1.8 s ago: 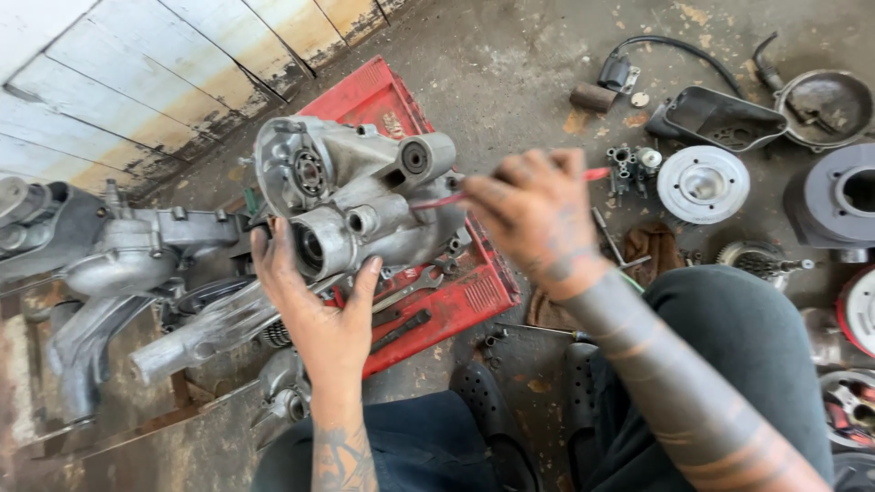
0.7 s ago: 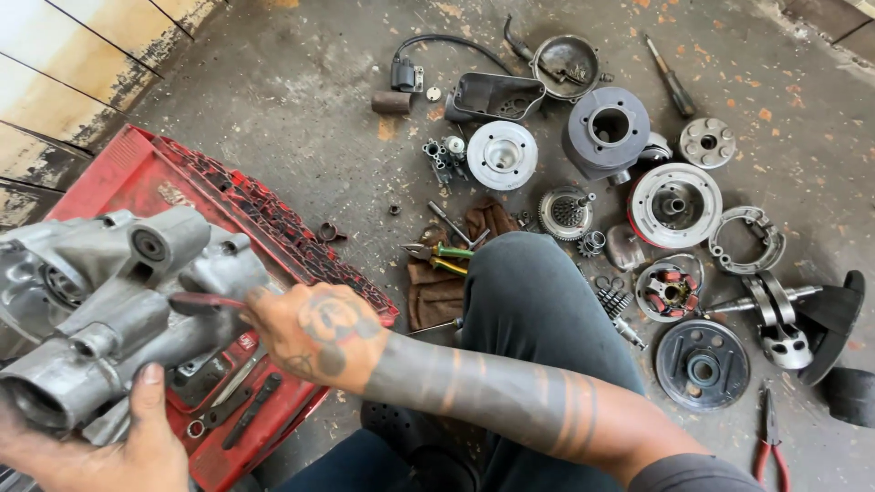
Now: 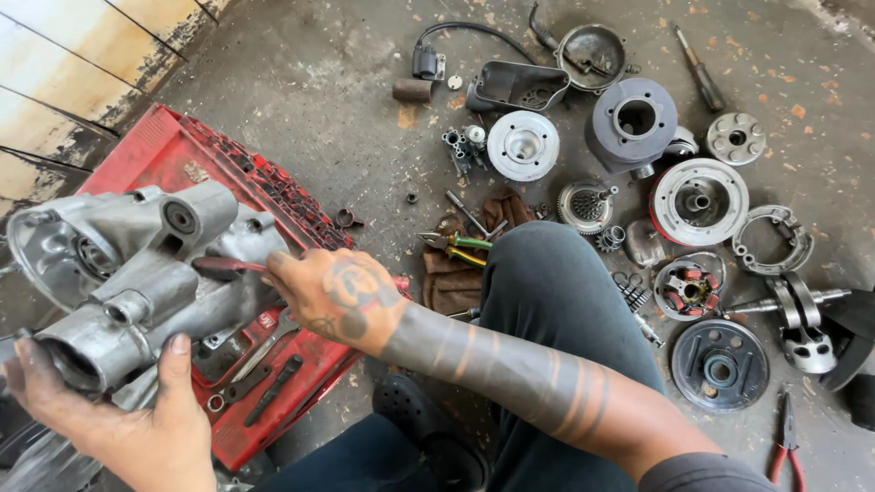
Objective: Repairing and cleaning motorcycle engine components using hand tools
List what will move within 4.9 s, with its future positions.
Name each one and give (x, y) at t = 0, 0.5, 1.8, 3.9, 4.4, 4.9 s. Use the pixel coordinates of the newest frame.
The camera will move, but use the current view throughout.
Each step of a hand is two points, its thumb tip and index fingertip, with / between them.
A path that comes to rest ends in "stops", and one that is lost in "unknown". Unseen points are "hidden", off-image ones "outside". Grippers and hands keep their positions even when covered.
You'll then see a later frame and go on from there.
red-handled cleaning brush: (246, 267) (255, 283) (271, 256) hidden hidden (289, 296)
left hand: (181, 340)/(29, 347) (195, 341)/(34, 348) (200, 344)/(38, 352) (269, 260)/(153, 271) (263, 259)/(135, 276) (266, 265)/(119, 291)
right hand: (272, 284)/(290, 277) (283, 294)/(296, 286) (307, 276)/(285, 250) unknown

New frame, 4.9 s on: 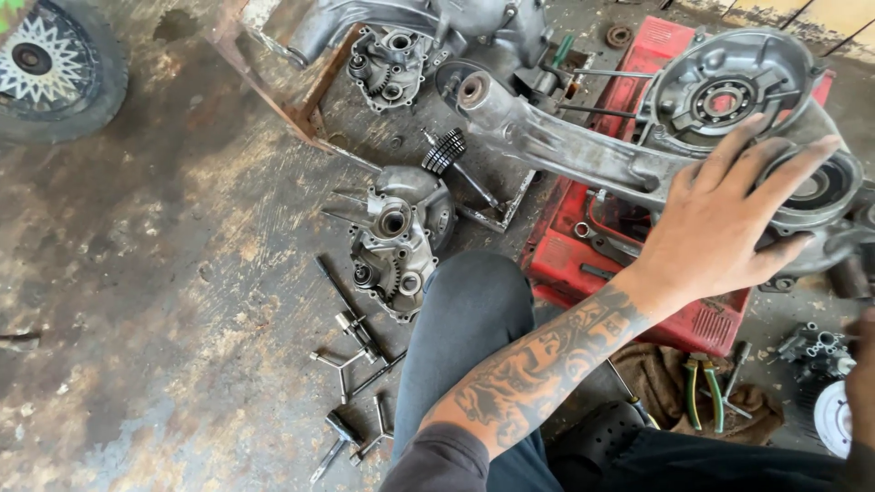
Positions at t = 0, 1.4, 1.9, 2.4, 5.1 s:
red-handled cleaning brush: (588, 216) (832, 266) (830, 273) (825, 283) (700, 459)
left hand: (807, 235)/(827, 143) (789, 232)/(824, 126) (791, 231)/(820, 126) (801, 240)/(789, 160) unknown
right hand: (874, 315)/(855, 315) (830, 295)/(832, 271) (836, 299)/(830, 274) (837, 321)/(835, 301) outside

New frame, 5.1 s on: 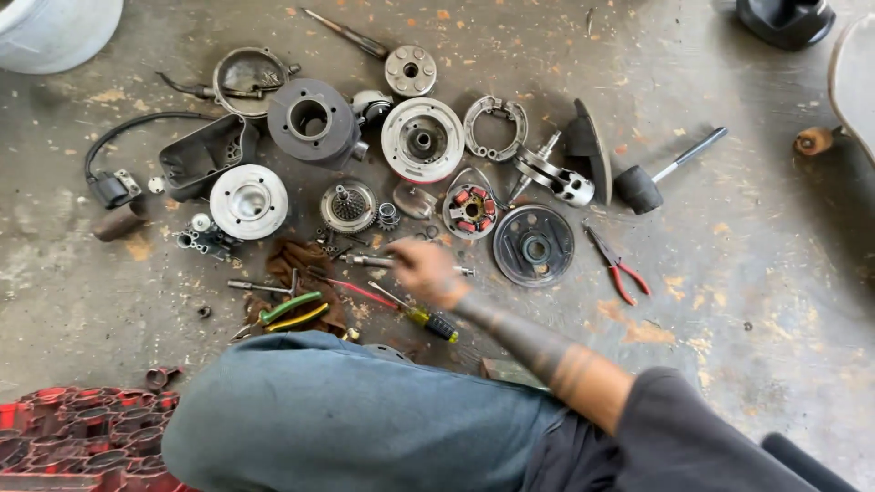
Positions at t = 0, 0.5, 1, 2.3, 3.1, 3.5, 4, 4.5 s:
blue-green metal oil seal: (535, 249) (540, 248) (477, 219) outside (444, 251) (396, 327) (324, 376) (320, 372)
black rubber seal ring: hidden hidden outside outside outside (243, 411) hidden hidden
right hand: (395, 266)/(386, 249) (533, 265)/(554, 235) (475, 250)/(486, 190) outside (467, 234)/(451, 222) (418, 317)/(405, 304) (323, 332)/(312, 320) (279, 297)/(272, 289)

